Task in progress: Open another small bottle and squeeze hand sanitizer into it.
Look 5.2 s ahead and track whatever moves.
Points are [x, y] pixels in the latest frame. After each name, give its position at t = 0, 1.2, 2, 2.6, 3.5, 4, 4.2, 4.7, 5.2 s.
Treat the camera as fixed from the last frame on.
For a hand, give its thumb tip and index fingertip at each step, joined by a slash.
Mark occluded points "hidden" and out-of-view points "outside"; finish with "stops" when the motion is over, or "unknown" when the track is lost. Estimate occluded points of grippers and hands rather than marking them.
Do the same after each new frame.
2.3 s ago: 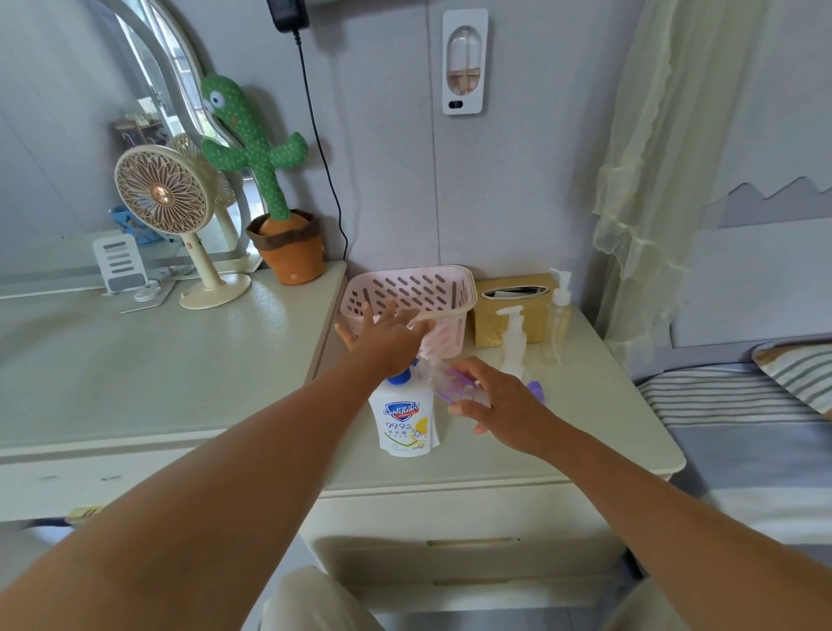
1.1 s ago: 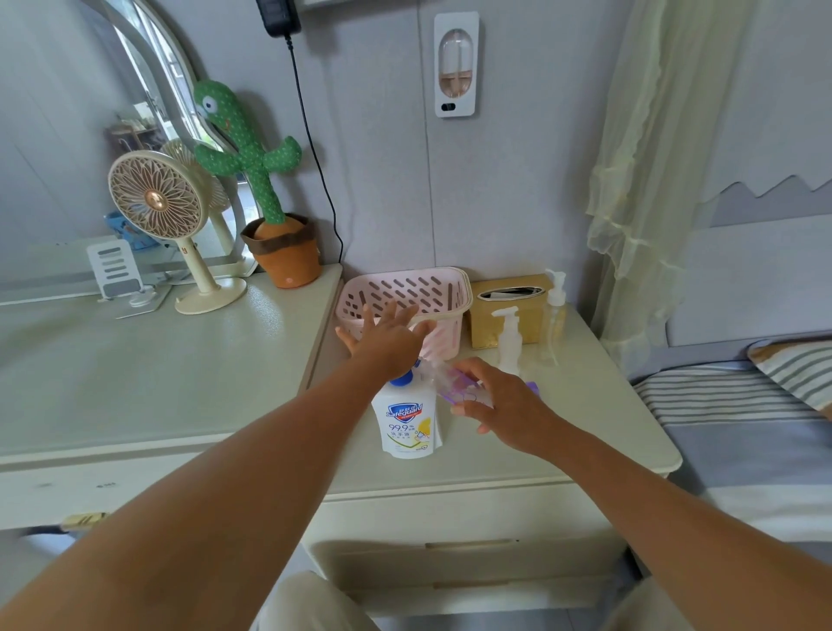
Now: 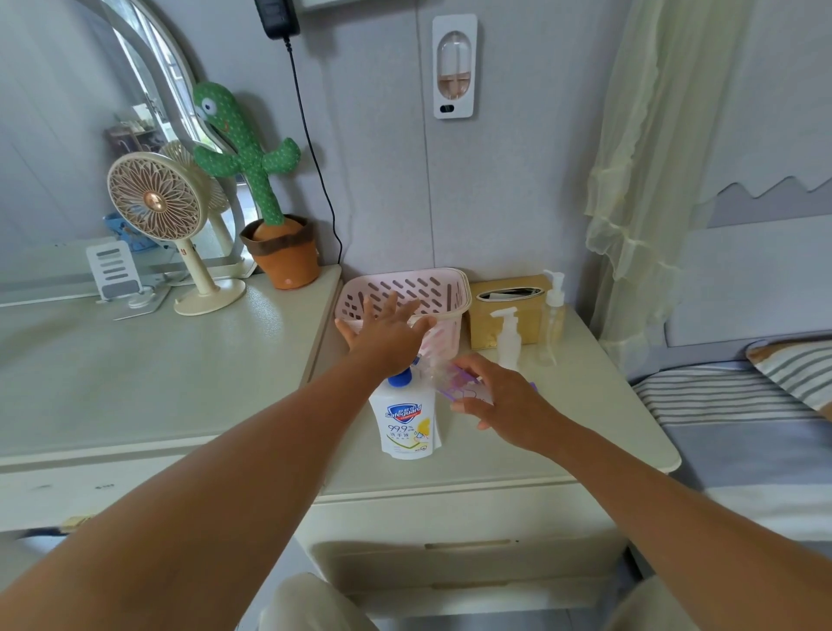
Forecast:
left hand: [428, 317]/[418, 299] [423, 317]/[422, 300] [426, 327]/[423, 307] [428, 326]/[422, 308] [430, 314]/[421, 297] [431, 317]/[417, 297] [432, 313]/[417, 287] [435, 312]/[418, 281] [434, 316]/[418, 288]

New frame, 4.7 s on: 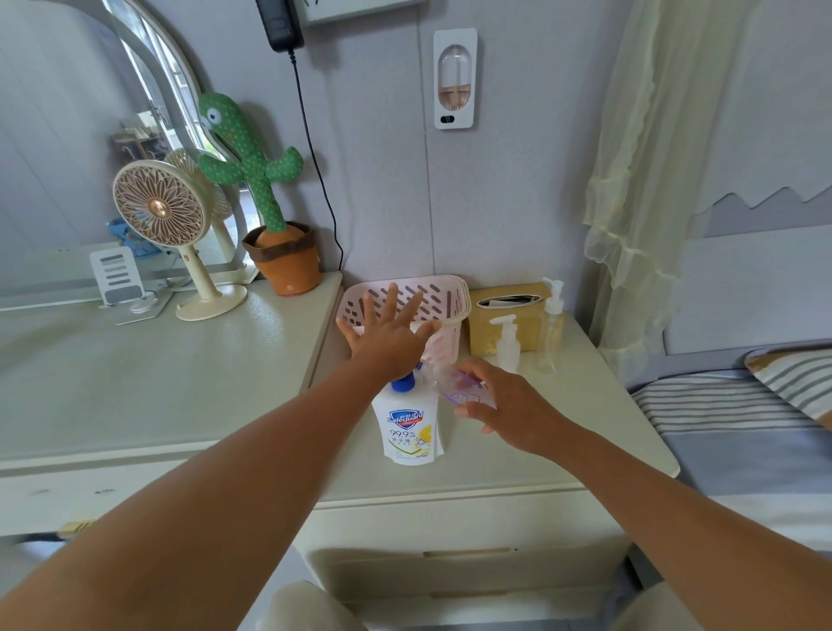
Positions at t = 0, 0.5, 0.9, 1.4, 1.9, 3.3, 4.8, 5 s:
left hand: [435, 319]/[418, 288] [434, 323]/[418, 295] [434, 323]/[421, 296] [435, 319]/[421, 296] [436, 320]/[422, 296] [436, 320]/[425, 300] [431, 328]/[432, 307] [435, 323]/[426, 303]

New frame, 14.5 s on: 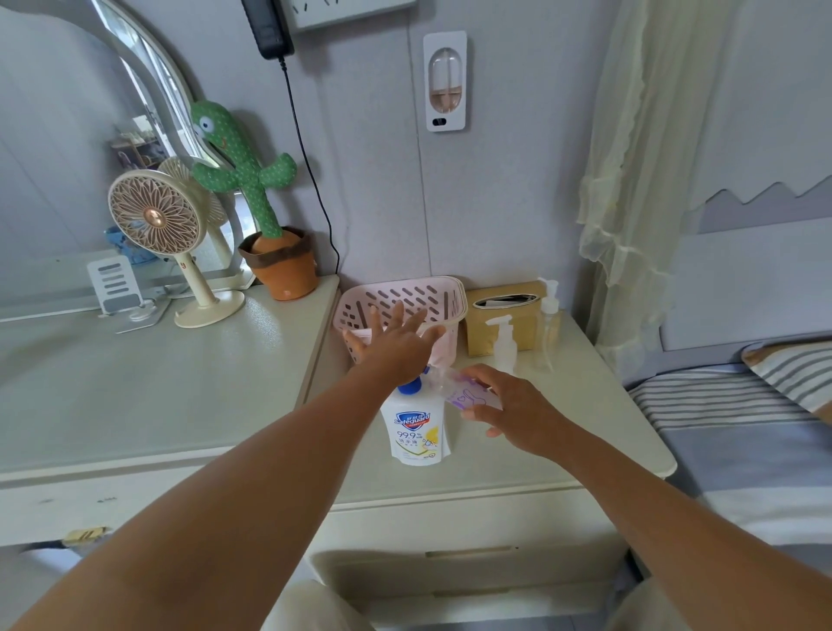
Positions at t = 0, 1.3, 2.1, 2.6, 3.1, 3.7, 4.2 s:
left hand: [429, 336]/[432, 314] [431, 330]/[433, 306] [433, 327]/[429, 307] [438, 320]/[426, 307] [424, 331]/[429, 312] [419, 335]/[431, 310] [418, 340]/[425, 319]

